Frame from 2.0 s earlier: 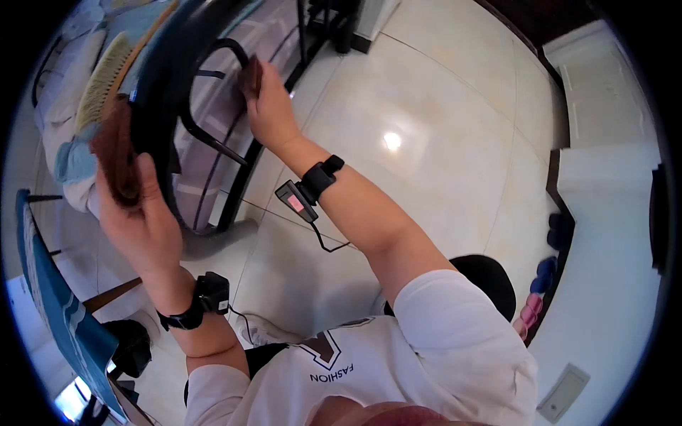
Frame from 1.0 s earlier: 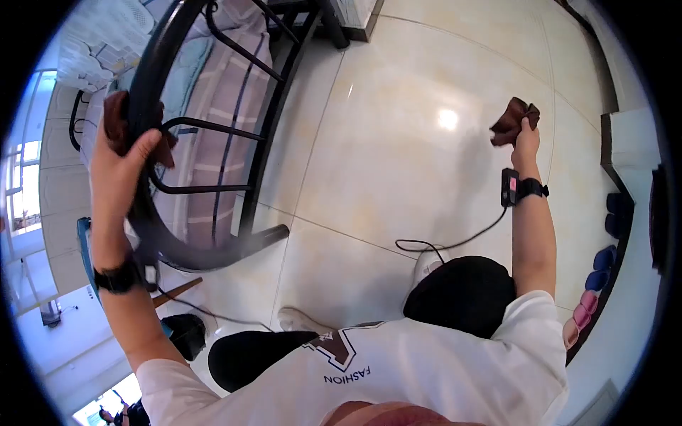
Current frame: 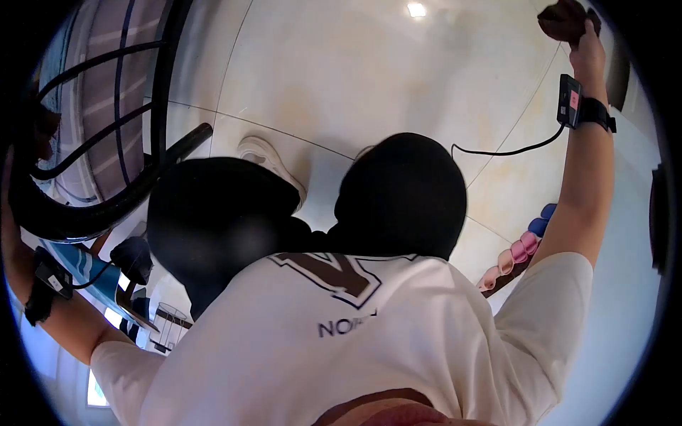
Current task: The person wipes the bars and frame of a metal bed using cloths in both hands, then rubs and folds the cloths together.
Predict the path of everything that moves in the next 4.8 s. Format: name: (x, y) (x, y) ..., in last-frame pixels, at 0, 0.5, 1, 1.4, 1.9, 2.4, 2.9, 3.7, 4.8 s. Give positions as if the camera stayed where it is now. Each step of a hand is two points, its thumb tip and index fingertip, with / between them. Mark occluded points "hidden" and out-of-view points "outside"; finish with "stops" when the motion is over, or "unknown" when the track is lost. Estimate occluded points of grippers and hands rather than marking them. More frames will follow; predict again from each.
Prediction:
brown cleaning cloth: (565, 21) hidden hidden hidden hidden hidden hidden outside hidden

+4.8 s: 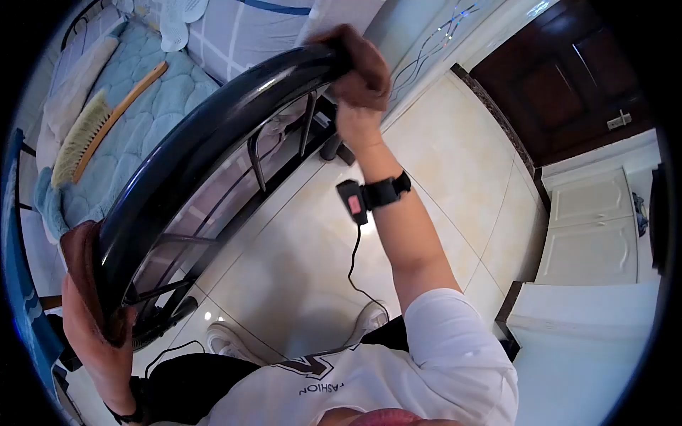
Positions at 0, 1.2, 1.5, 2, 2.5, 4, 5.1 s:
brown cleaning cloth: (85, 275) (68, 293) (68, 293) (72, 292) (71, 287) (78, 288) (74, 282)
brown cleaning cloth: (360, 66) (350, 129) (317, 149) (332, 141) (278, 195) (314, 113) (277, 154)
left hand: (123, 302)/(82, 257) (101, 318)/(63, 283) (100, 317)/(62, 285) (112, 314)/(67, 275) (115, 320)/(65, 290) (117, 316)/(70, 273) (111, 309)/(74, 274)
right hand: (334, 77)/(343, 46) (334, 127)/(337, 121) (315, 158)/(313, 140) (327, 155)/(322, 131) (286, 206)/(281, 176) (311, 116)/(312, 108) (263, 161)/(261, 160)

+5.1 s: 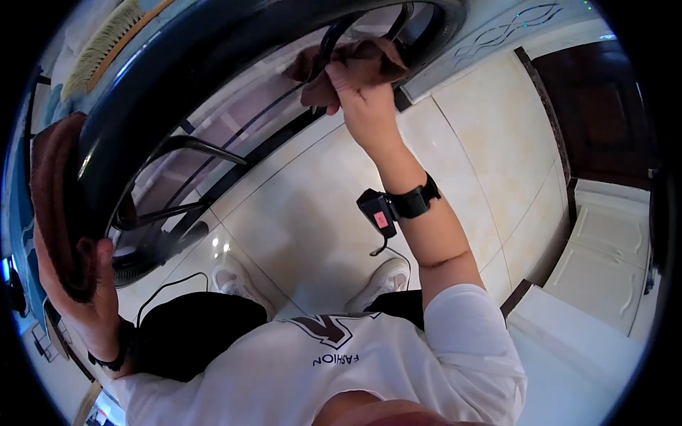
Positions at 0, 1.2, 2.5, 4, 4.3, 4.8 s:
brown cleaning cloth: (55, 202) (48, 262) (48, 214) (43, 225) (42, 229) (49, 221)
brown cleaning cloth: (346, 68) hidden (275, 135) (338, 98) (345, 95) (358, 113)
left hand: (99, 237)/(56, 192) (72, 244)/(61, 224) (102, 240)/(45, 195) (80, 250)/(49, 227) stops
right hand: (328, 72)/(324, 72) (542, 55)/(555, 41) (280, 158)/(272, 132) (334, 122)/(325, 98) (357, 111)/(341, 91) (381, 94)/(357, 97)

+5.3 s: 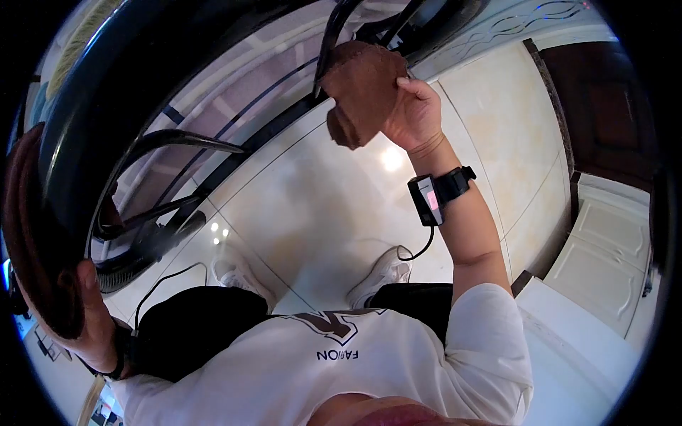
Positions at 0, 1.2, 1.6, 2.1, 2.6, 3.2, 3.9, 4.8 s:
brown cleaning cloth: (34, 240) (41, 222) (30, 228) (33, 234) (28, 233) (28, 234) (38, 258) (44, 261)
brown cleaning cloth: (360, 91) (396, 49) (408, 21) (478, 63) (391, 66) (383, 71) (348, 70) (285, 126)
left hand: (68, 251)/(32, 234) (81, 252)/(31, 212) (85, 251)/(24, 195) (82, 253)/(24, 212) (87, 259)/(24, 206) (79, 235)/(24, 168) (73, 271)/(43, 255) (74, 270)/(55, 259)
right hand: (404, 76)/(369, 58) (397, 55)/(397, 47) (395, 15)/(411, 10) (459, 54)/(474, 59) (390, 60)/(385, 52) (383, 73)/(393, 62) (344, 88)/(346, 77) (300, 127)/(297, 113)

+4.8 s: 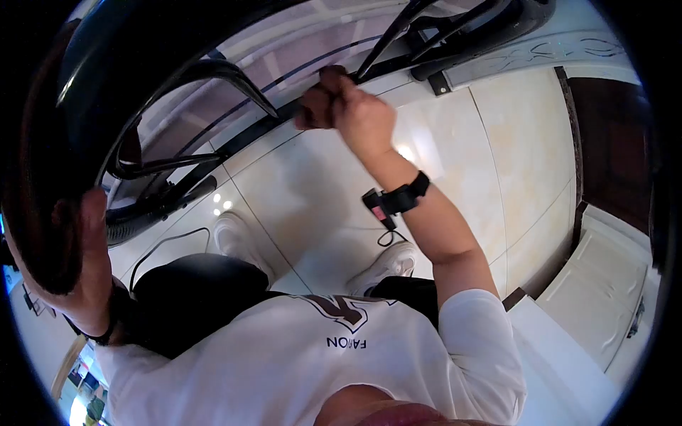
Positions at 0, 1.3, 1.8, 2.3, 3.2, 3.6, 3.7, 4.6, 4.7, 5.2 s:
brown cleaning cloth: (41, 197) (40, 221) (38, 214) (37, 206) (35, 169) (36, 153) (34, 157) (33, 191) (32, 179) hidden
brown cleaning cloth: (322, 100) (432, 152) hidden hidden (424, 64) (563, 42) (553, 24) (481, 44) (466, 51) (445, 47)
left hand: (73, 211)/(54, 197) (65, 195)/(42, 173) (35, 171)/(31, 154) (66, 188)/(43, 168) (78, 191)/(28, 151) (84, 182)/(38, 116) (78, 187)/(35, 131) (68, 197)/(27, 173) (71, 188)/(28, 154) unknown
right hand: (337, 104)/(336, 89) (446, 163)/(433, 149) (593, 217)/(593, 215) (563, 57)/(563, 44) (432, 76)/(429, 61) (562, 35)/(571, 24) (555, 26)/(564, 13) (473, 54)/(471, 43) (462, 59)/(461, 46) (448, 49)/(445, 36)

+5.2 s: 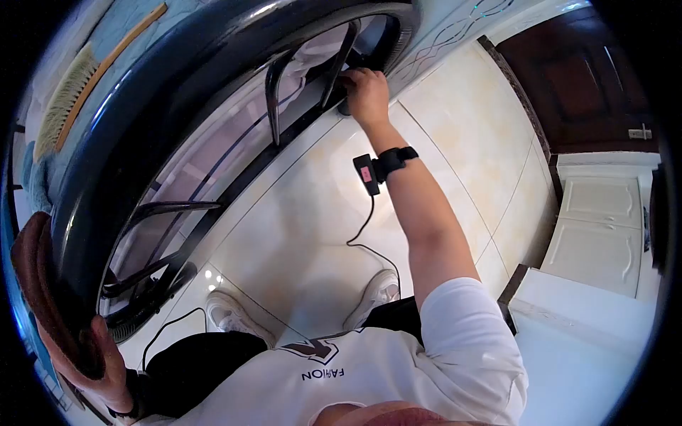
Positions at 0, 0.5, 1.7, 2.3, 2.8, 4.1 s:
brown cleaning cloth: (350, 81) (397, 46) (361, 88) (377, 48) (232, 125) (411, 144)
left hand: (86, 300)/(34, 246) (84, 308)/(37, 268) (93, 312)/(37, 271) (82, 308)/(42, 280) (83, 306)/(40, 280) (77, 311)/(39, 272)
right hand: (354, 82)/(347, 70) (417, 38)/(427, 37) (376, 80)/(378, 75) (400, 48)/(400, 37) (254, 161)/(237, 155) (421, 140)/(410, 132)

